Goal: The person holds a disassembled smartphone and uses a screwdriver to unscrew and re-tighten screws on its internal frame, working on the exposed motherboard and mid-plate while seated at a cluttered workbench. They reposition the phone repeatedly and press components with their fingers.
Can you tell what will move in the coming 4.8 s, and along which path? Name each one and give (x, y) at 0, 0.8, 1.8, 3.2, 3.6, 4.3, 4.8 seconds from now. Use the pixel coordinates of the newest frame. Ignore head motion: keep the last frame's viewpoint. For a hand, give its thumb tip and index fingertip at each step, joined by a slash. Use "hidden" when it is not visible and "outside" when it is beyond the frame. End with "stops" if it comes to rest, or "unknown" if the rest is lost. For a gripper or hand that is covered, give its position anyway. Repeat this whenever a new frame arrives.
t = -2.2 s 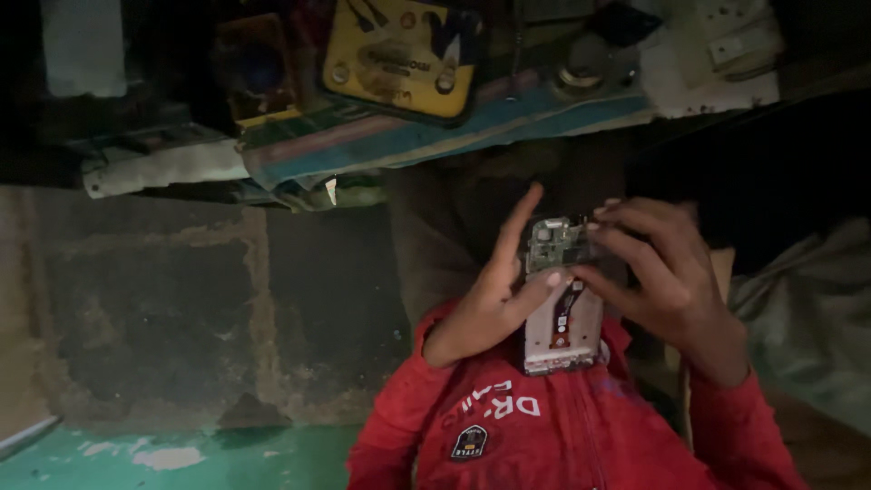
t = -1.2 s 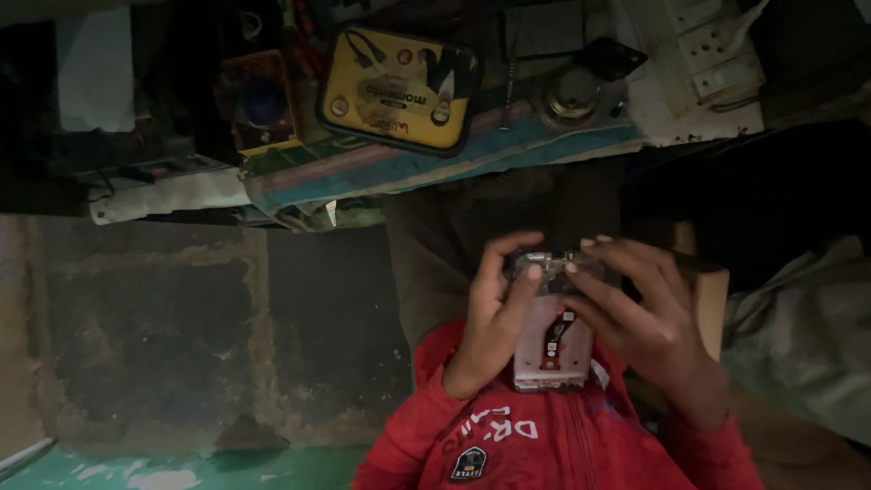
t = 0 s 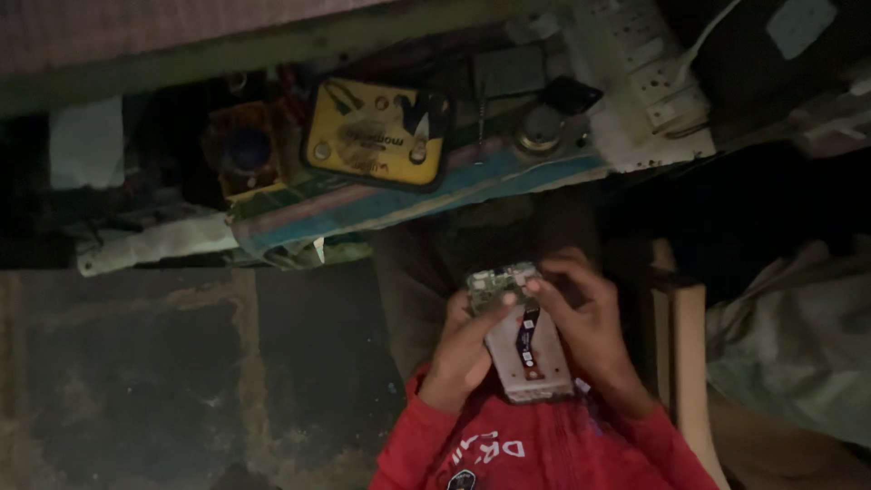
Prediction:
disassembled smartphone: (521, 333) (509, 330) (532, 316) (569, 305) (568, 308) (557, 318) (549, 315)
left hand: (509, 297)/(511, 269) (498, 293)/(501, 243) (547, 301)/(530, 261) (586, 312)/(574, 268) (589, 314)/(579, 277) (577, 311)/(560, 298) (562, 299)/(544, 272)
right hand: (532, 288)/(538, 272) (567, 313)/(568, 297) (560, 309)/(591, 284) (595, 300)/(618, 270) (598, 300)/(622, 272) (591, 303)/(607, 271) (575, 302)/(589, 262)

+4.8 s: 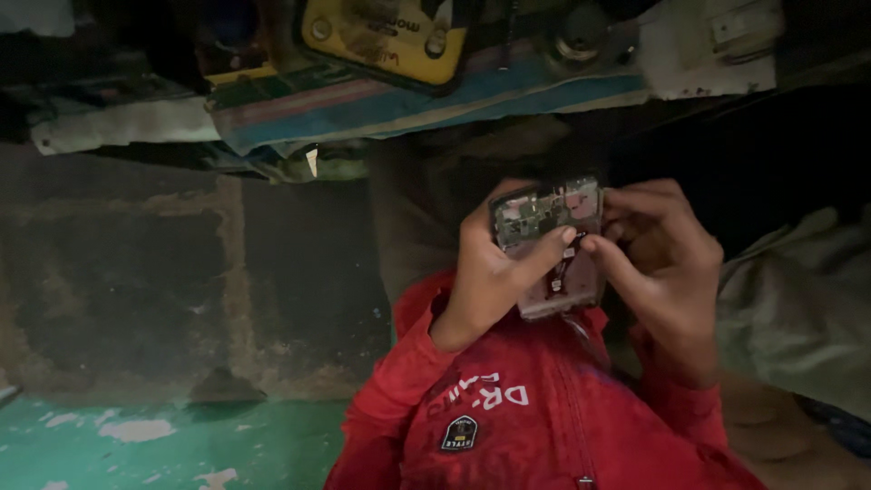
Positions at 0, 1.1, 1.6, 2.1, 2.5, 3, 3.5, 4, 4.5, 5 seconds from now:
disassembled smartphone: (553, 250) (536, 254) (528, 262) (511, 273) (514, 273) (514, 270) (515, 275) (525, 273) (522, 273) (521, 262)
left hand: (569, 235)/(555, 205) (557, 244)/(547, 221) (545, 241)/(531, 224) (520, 242)/(521, 221) (527, 245)/(524, 224) (521, 239)/(521, 217) (520, 282)/(520, 238) (510, 302)/(519, 232) (524, 308)/(510, 234) (526, 289)/(505, 218)
right hand: (583, 240)/(606, 198) (568, 246)/(592, 216) (558, 241)/(582, 234) (536, 247)/(542, 233) (541, 254)/(550, 237) (540, 245)/(545, 229) (546, 256)/(553, 217) (528, 271)/(529, 237) (533, 255)/(522, 246) (544, 235)/(539, 238)

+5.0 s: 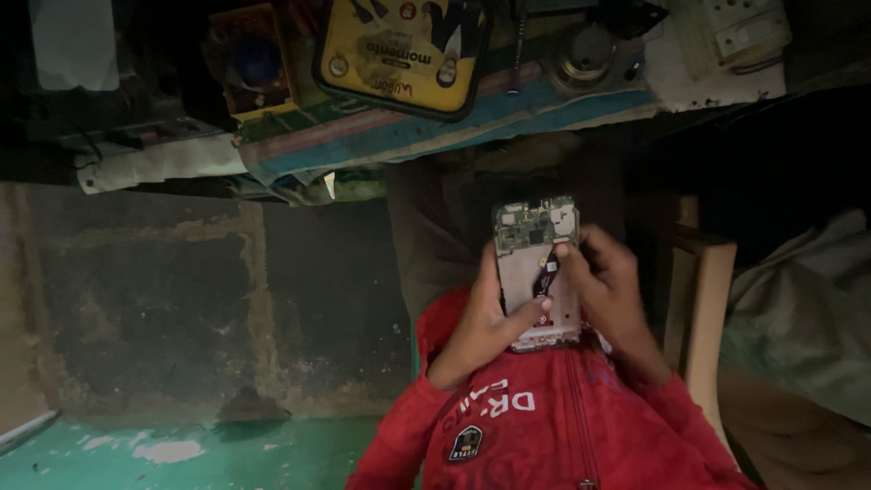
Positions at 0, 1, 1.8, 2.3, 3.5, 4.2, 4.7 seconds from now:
disassembled smartphone: (539, 275) (554, 271) (547, 251) (543, 248) (545, 242) (530, 224) (538, 234)
left hand: (545, 302)/(520, 232) (553, 297)/(536, 226) (544, 279)/(527, 217) (540, 277)/(529, 232) (541, 268)/(537, 237) (534, 263)/(516, 196) (542, 271)/(526, 202)
right hand: (560, 247)/(555, 250) (577, 247)/(563, 257) (565, 243)/(574, 219) (570, 254)/(572, 227) (577, 225)/(572, 213) (543, 265)/(565, 201) (542, 263)/(571, 216)

